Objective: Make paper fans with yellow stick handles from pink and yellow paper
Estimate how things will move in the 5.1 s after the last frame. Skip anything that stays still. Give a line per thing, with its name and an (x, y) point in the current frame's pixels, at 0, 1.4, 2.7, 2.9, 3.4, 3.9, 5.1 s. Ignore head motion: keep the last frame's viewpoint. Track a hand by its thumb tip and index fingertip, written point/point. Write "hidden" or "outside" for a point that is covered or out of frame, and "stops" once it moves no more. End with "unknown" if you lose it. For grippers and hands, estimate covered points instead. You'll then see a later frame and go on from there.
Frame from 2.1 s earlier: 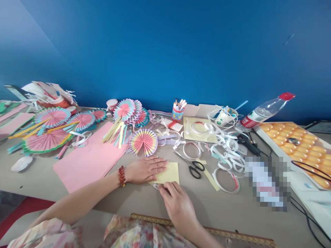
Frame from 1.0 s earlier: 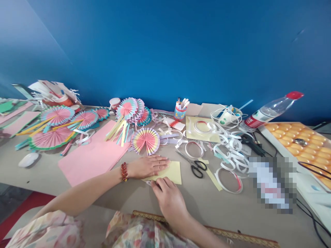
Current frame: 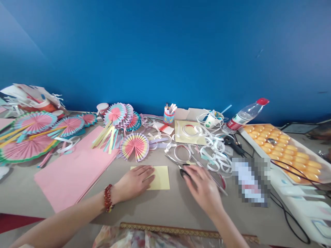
yellow paper piece: (154, 178) (156, 172) (165, 177) (160, 185) (161, 176) stops
yellow paper piece: hidden hidden (163, 164) (158, 166) (163, 131) (158, 145) (158, 145)
left hand: (149, 187)/(155, 178) (149, 171)/(144, 176) (160, 154)/(164, 154) (155, 155)/(157, 158) (156, 140)/(161, 138) (155, 191)/(159, 173) (143, 182)/(146, 185)
right hand: (188, 177)/(185, 167) (173, 171)/(169, 172) (187, 173)/(182, 171) (181, 174)/(176, 173) (186, 176)/(181, 173) (183, 185)/(176, 183) (178, 187)/(169, 185)

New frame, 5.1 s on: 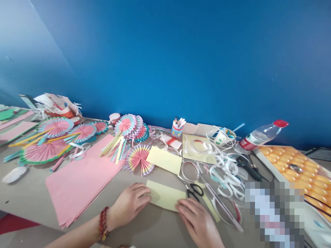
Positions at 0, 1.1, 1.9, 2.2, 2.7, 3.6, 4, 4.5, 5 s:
left hand: (147, 199)/(150, 203) (146, 193)/(145, 198) (160, 247)/(167, 208) outside/(165, 206) outside/(164, 205) (160, 245)/(165, 204) (160, 244)/(165, 204) (160, 246)/(164, 204) (159, 244)/(164, 205)
right hand: (184, 211)/(175, 208) (183, 204)/(177, 197) (181, 200)/(174, 193) (180, 200)/(174, 193) (179, 198)/(174, 193) (182, 199)/(179, 190) (183, 199)/(181, 190) (183, 202)/(178, 191) (181, 220)/(174, 205)

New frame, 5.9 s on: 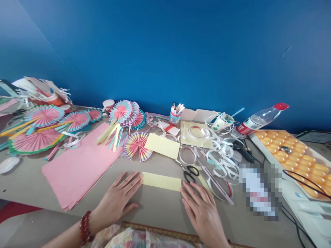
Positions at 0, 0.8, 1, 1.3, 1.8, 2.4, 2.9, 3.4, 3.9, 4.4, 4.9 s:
left hand: (138, 203)/(145, 181) (147, 180)/(152, 177) (145, 182)/(146, 185) (142, 186)/(144, 188) (143, 180)/(142, 181) (145, 186)/(151, 185) (145, 186)/(145, 189) (148, 193)/(154, 189) (155, 230)/(161, 194) stops
right hand: (186, 200)/(180, 188) (179, 188)/(174, 190) (180, 189)/(174, 194) (177, 194)/(173, 197) (177, 188)/(171, 186) (176, 192)/(171, 190) (174, 192)/(171, 197) (173, 188)/(172, 193) stops

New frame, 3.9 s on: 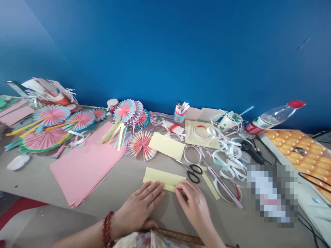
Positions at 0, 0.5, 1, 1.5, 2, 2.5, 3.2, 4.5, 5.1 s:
left hand: (159, 230)/(165, 194) (159, 232)/(165, 195) (159, 232)/(165, 195) (158, 232)/(165, 195) (158, 233)/(166, 195) (159, 234)/(167, 195) (159, 234)/(167, 196) (167, 230)/(172, 191) (145, 209)/(149, 182)
right hand: (179, 188)/(178, 194) (178, 189)/(180, 195) (178, 188)/(179, 195) (179, 187)/(179, 194) (179, 188)/(180, 194) (181, 187)/(185, 195) (185, 189)/(183, 189) (177, 202)/(171, 192) (182, 205)/(174, 193)

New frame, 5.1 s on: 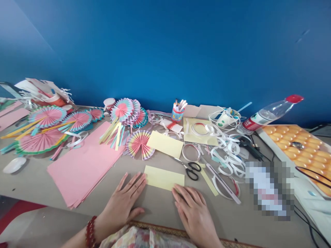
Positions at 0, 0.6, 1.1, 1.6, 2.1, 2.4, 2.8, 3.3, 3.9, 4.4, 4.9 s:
yellow paper piece: (164, 179) (167, 189) (169, 178) (168, 186) (163, 187) (159, 184) stops
left hand: (144, 207)/(148, 181) (144, 204)/(151, 179) (168, 195)/(168, 176) (157, 187)/(164, 181) (151, 190)/(159, 184) (146, 186)/(146, 188) (145, 183)/(140, 187) (153, 225)/(158, 196) (155, 238)/(161, 196) (155, 236)/(161, 196) (155, 235)/(161, 196)
right hand: (181, 203)/(173, 191) (176, 186)/(173, 173) (171, 193)/(171, 175) (177, 195)/(172, 188) (174, 195)/(171, 198) (174, 191)/(173, 195) (174, 188)/(176, 195) stops

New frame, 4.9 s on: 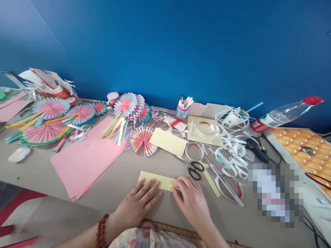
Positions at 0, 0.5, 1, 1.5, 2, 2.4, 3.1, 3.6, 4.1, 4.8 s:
left hand: (155, 231)/(162, 194) (155, 229)/(162, 194) (155, 231)/(163, 194) (155, 233)/(163, 193) (154, 232)/(162, 194) (155, 232)/(162, 193) (138, 213)/(143, 184) (151, 194)/(158, 183) (148, 186)/(152, 185) (147, 180)/(147, 183)
right hand: (176, 186)/(177, 191) (177, 185)/(179, 190) (177, 185)/(179, 190) (171, 194)/(163, 188) (203, 202)/(187, 195) (171, 211)/(168, 185) (173, 211)/(169, 187) (174, 205)/(169, 186) (173, 189)/(171, 192) (177, 185)/(175, 189)

